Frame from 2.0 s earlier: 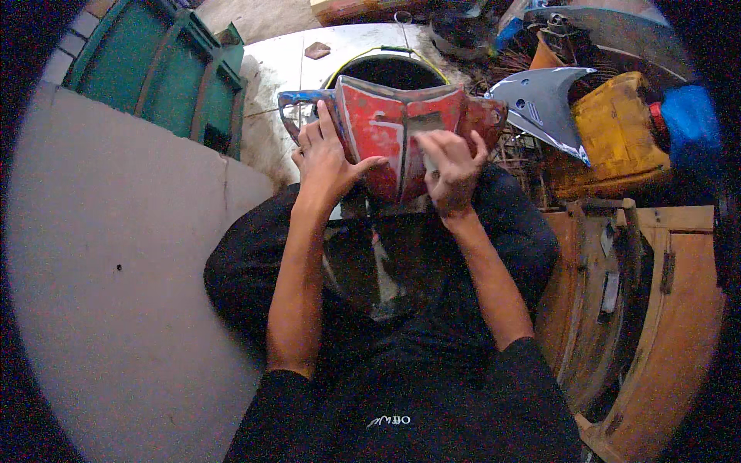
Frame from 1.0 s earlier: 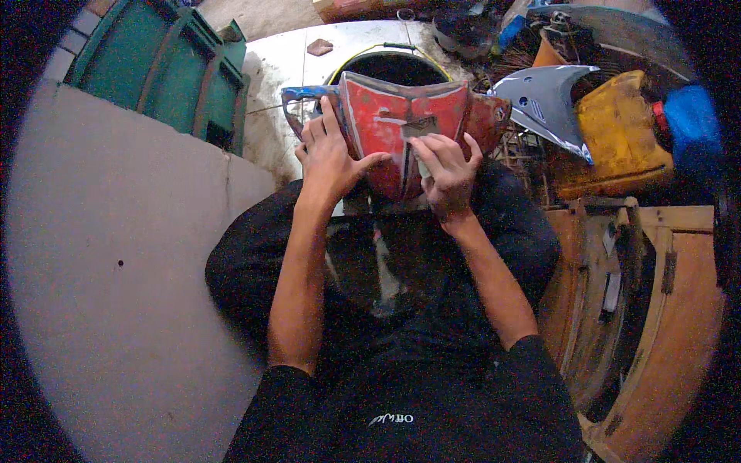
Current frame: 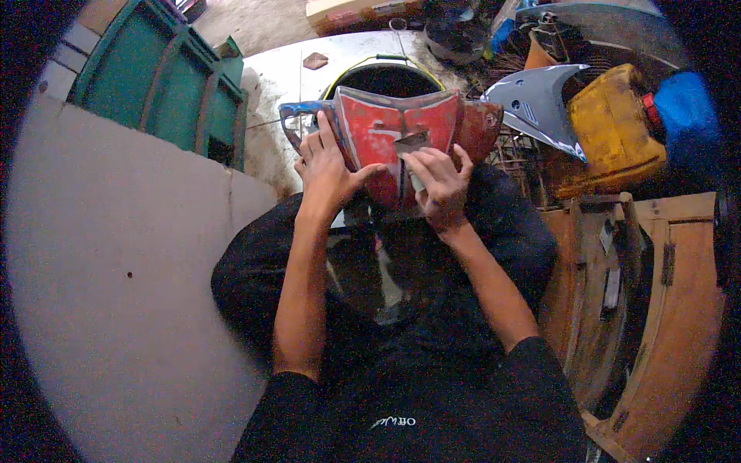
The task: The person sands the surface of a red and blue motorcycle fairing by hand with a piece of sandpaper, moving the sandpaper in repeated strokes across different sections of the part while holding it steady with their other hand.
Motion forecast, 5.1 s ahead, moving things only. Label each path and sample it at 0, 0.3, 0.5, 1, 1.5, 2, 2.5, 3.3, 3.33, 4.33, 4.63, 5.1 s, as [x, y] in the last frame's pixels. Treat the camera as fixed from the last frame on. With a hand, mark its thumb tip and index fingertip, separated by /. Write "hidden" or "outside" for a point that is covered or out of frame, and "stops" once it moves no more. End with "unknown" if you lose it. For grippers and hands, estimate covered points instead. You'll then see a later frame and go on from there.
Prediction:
piece of sandpaper: [413, 147] [427, 138] [426, 138] [433, 134] [411, 142] [417, 142] [416, 140] [426, 135] [418, 138] [433, 131] [443, 126] [428, 131]
right hand: [420, 174]/[410, 155] [429, 170]/[419, 148] [432, 162]/[428, 142] [433, 158]/[424, 138] [425, 164]/[411, 147] [425, 171]/[412, 149] [423, 168]/[412, 145] [431, 161]/[422, 136] [429, 164]/[420, 139] [432, 163]/[420, 139] [441, 153]/[433, 128] [438, 158]/[432, 133]

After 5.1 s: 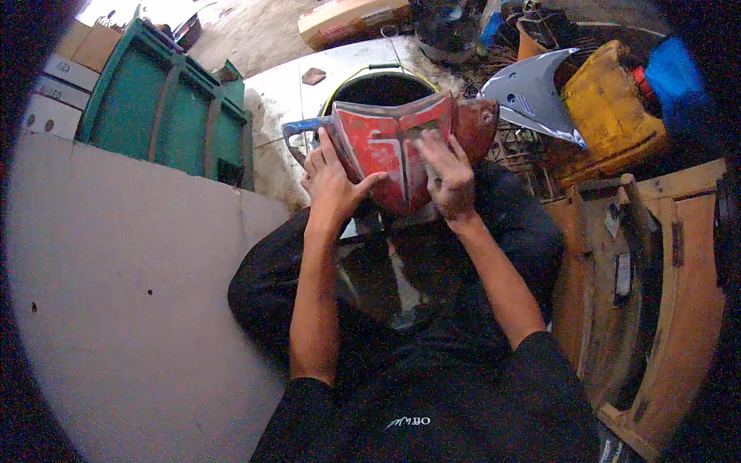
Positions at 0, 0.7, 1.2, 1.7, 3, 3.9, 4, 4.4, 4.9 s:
piece of sandpaper: [423, 135] [415, 145] [409, 160] [406, 165] [409, 171] [407, 129] [412, 171] [409, 109] [402, 109]
right hand: [436, 161]/[426, 137] [431, 171]/[415, 152] [422, 184]/[409, 167] [424, 185]/[410, 166] [415, 190]/[405, 168] [405, 156]/[403, 136] [409, 186]/[407, 166] [409, 133]/[410, 112] [405, 134]/[407, 114]

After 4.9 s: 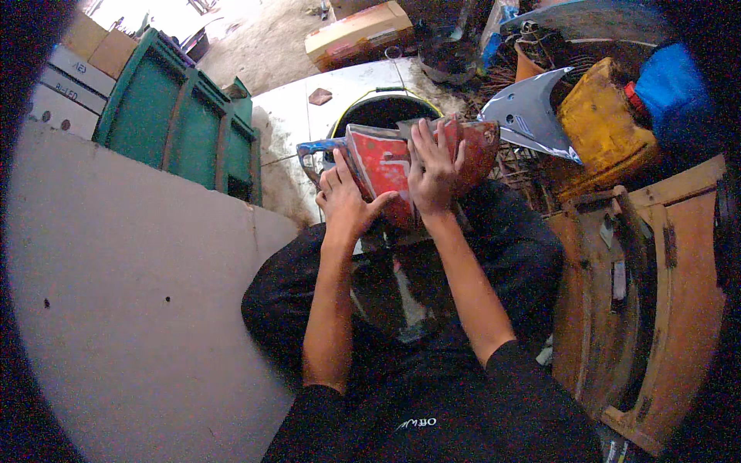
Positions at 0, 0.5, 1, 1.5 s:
piece of sandpaper: [412, 131] [421, 151] [430, 182] [430, 208]
right hand: [415, 154]/[416, 135] [418, 169]/[419, 150] [425, 194]/[430, 175] [422, 217]/[427, 198]

